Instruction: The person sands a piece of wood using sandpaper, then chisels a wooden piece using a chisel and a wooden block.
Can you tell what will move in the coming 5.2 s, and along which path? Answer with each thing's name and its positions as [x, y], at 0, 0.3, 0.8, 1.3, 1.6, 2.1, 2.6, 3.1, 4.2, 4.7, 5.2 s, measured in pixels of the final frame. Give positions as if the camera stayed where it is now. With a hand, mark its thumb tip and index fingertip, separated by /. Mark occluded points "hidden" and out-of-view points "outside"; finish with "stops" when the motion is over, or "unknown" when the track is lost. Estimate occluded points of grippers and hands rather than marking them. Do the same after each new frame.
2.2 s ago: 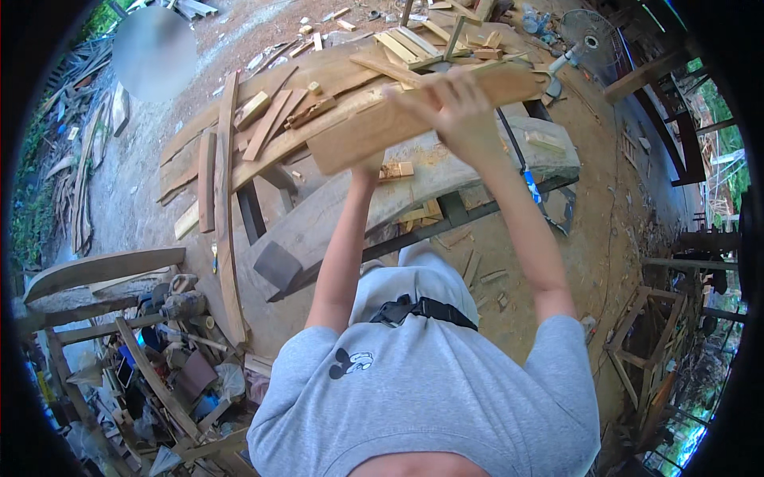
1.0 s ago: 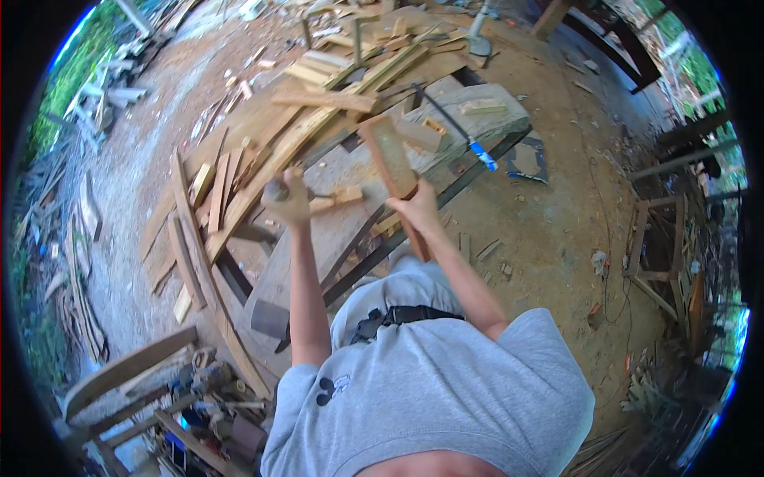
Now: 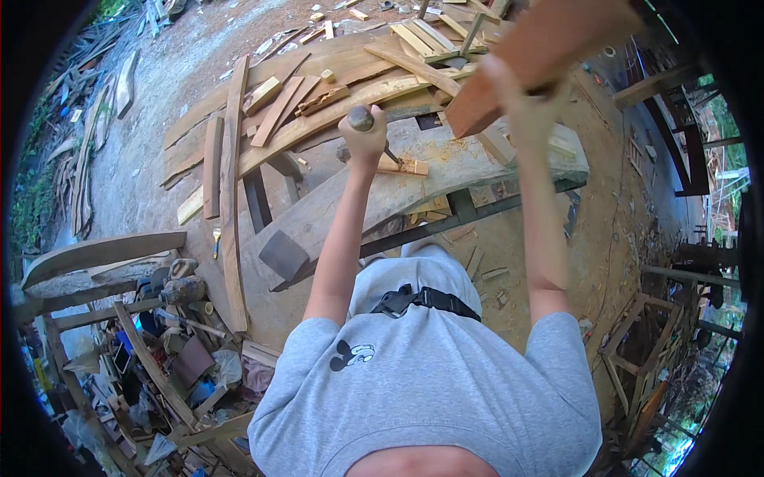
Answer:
reddish-brown wooden block: [531, 62] [510, 36] [520, 64] [456, 109] [496, 63] [452, 110] [540, 63] [550, 67] [466, 152] stops
chisel with round wooden handle: [368, 126] [384, 124] [387, 124] [397, 154] [381, 123] [396, 154] [389, 122] [385, 122] [352, 142] stops
left hand: [377, 108]/[374, 122] [394, 106]/[389, 123] [400, 107]/[392, 121] [391, 105]/[385, 120] [395, 107]/[392, 113] [386, 101]/[382, 117] [400, 105]/[396, 120] [397, 107]/[388, 122] [337, 116]/[339, 129] [324, 131]/[328, 145] [336, 124]/[336, 140]
right hand: [470, 82]/[492, 42] [465, 70]/[475, 46] [477, 84]/[488, 34] [455, 92]/[443, 65] [474, 92]/[468, 62] [464, 100]/[461, 56] [509, 67]/[524, 48] [513, 64]/[535, 53] [413, 181]/[411, 159] [412, 179]/[410, 159] [410, 173]/[412, 158]

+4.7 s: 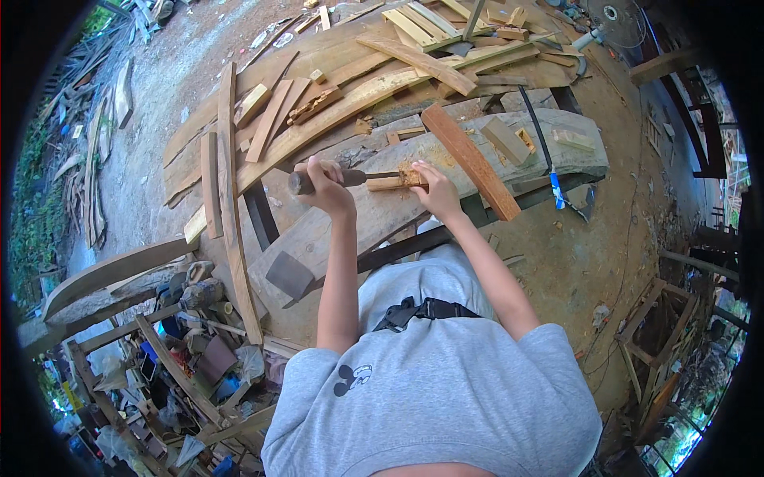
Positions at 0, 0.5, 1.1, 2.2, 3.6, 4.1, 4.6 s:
reddish-brown wooden block: [473, 161] [473, 161] [473, 161] [469, 155] [555, 194] [511, 146] [539, 116]
chisel with round wooden handle: [339, 179] [339, 177] [360, 170] [364, 160] stops
left hand: [311, 157]/[316, 172] [321, 152]/[322, 170] [351, 141]/[347, 161] [362, 127]/[363, 145] [357, 126]/[354, 142] [370, 122]/[354, 120] [366, 129]/[369, 136]
right hand: [416, 187]/[413, 166] [413, 182]/[414, 166] [510, 184]/[508, 187] [474, 182]/[496, 175] [520, 195]/[580, 178] [486, 154]/[539, 121] [493, 150]/[529, 126]

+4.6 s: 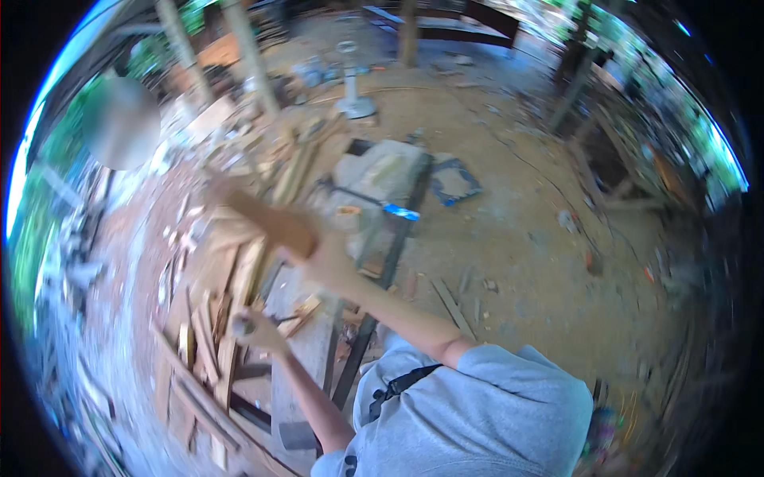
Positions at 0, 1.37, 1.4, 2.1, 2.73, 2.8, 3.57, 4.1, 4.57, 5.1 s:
reddish-brown wooden block: [269, 221] [315, 182] [315, 181] [256, 256] [261, 207] [244, 277] [313, 214] [307, 237] [282, 258] [273, 214]
chisel with round wooden handle: [255, 323] [261, 317] [259, 316] [258, 308] [265, 308] [265, 311] [260, 321] [268, 323] [262, 311] [259, 314]
left hand: [242, 307]/[248, 310] [251, 298]/[260, 309] [250, 297]/[259, 308] [252, 289]/[258, 300] [263, 292]/[260, 295] [261, 292]/[260, 297] [255, 303]/[260, 314] [263, 303]/[268, 315] [259, 293]/[261, 304] [248, 294]/[254, 301]
right hand: [288, 256]/[289, 222] [301, 199]/[313, 169] [301, 206]/[312, 173] [281, 244]/[249, 233] [260, 248]/[251, 215] [267, 260]/[239, 240] [311, 235]/[316, 206] [307, 257]/[313, 235] [290, 268]/[284, 239] [271, 229]/[250, 203]

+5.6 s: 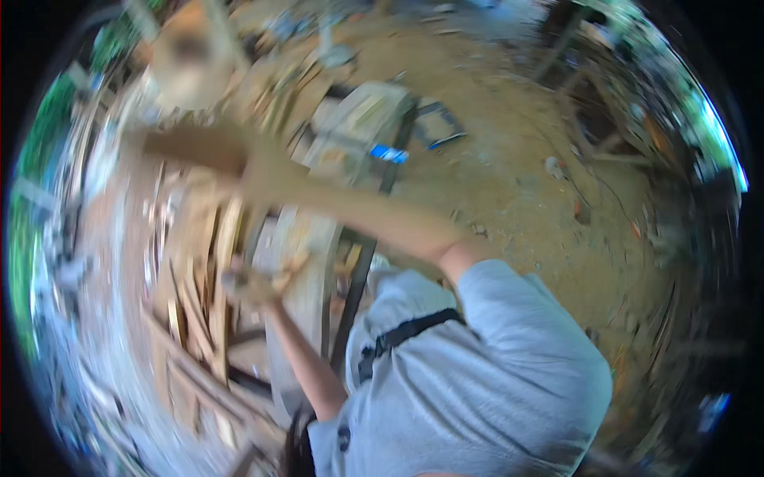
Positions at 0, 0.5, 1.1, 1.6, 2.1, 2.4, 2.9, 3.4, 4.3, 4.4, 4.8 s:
reddish-brown wooden block: [203, 149] [274, 193] [252, 200] [224, 255] [232, 245] [284, 252] [287, 262] [289, 261] stops
chisel with round wooden handle: [248, 281] [248, 261] [245, 265] [254, 261] [251, 265] [253, 273] stops
left hand: [236, 259]/[229, 262] [245, 243]/[249, 253] [241, 246]/[248, 260] [255, 240]/[245, 242] [255, 247]/[249, 250] [248, 321]/[230, 312] outside outside outside outside outside
right hand: [230, 202]/[217, 155] [230, 184]/[212, 144] [250, 217]/[226, 173] [257, 253]/[213, 225] [235, 266]/[210, 218] [229, 262]/[217, 215] [222, 266]/[213, 222] [223, 261]/[214, 220] [227, 256]/[218, 213] [228, 257]/[219, 214] [227, 264]/[219, 219]

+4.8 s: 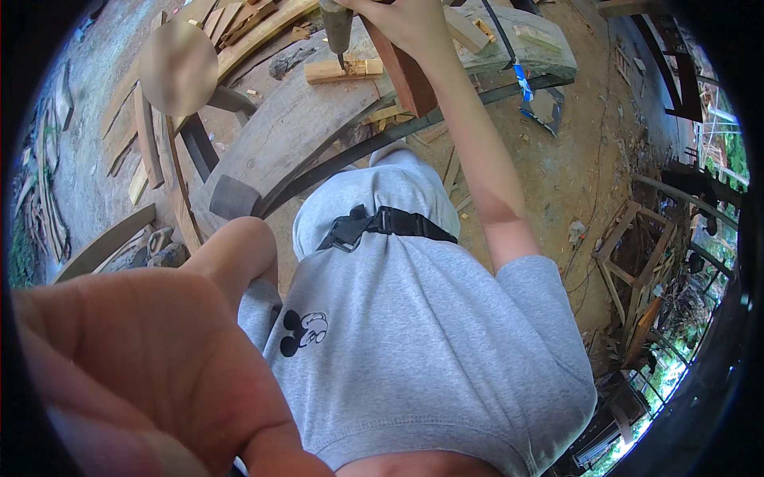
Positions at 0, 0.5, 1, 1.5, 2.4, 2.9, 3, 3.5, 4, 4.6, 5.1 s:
reddish-brown wooden block: [400, 60] [401, 57] [407, 60] [415, 60] [412, 62] [416, 58] [414, 58] [409, 44] [394, 3] [396, 3] outside
chisel with round wooden handle: [338, 27] [340, 25] [349, 27] [354, 25] [353, 26] [358, 22] [358, 22] [355, 21] [350, 20] [352, 14] [337, 14]

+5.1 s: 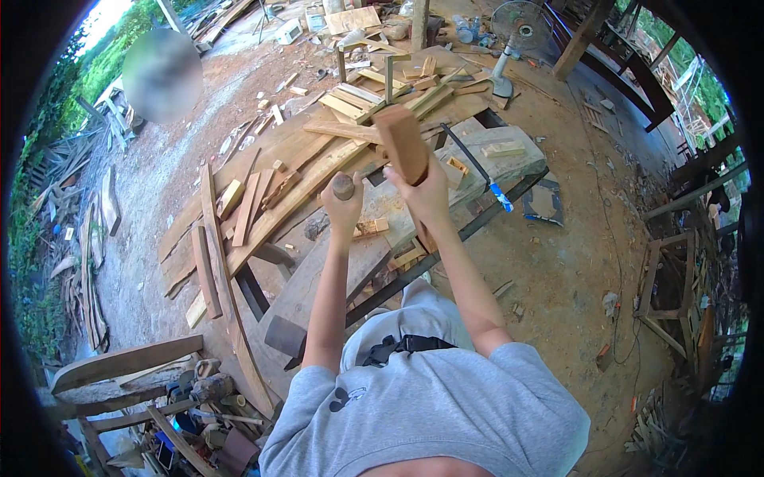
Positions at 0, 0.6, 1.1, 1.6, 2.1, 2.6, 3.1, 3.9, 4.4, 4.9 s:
reddish-brown wooden block: [409, 165] [414, 171] [409, 169] [411, 171] [412, 173] [413, 173] [401, 163] [431, 115] [385, 154] [391, 141]
chisel with round wooden handle: [345, 190] [336, 196] [334, 195] [336, 194] [335, 195] [332, 197] [332, 198] [352, 196] [368, 197] [349, 195]
left hand: [357, 174]/[352, 187] [348, 180]/[342, 194] [345, 178]/[342, 194] [346, 178]/[343, 192] [344, 179]/[343, 193] [341, 180]/[340, 194] [342, 181]/[340, 195] [363, 184]/[356, 192] [379, 188]/[371, 186] [360, 182]/[356, 187]
right hand: [388, 171]/[409, 143] [399, 175]/[416, 161] [395, 178]/[412, 159] [396, 179]/[413, 160] [397, 180]/[414, 163] [397, 180]/[415, 165] [393, 173]/[412, 150] [408, 117]/[430, 100] [395, 166]/[365, 130] [404, 156]/[385, 112]

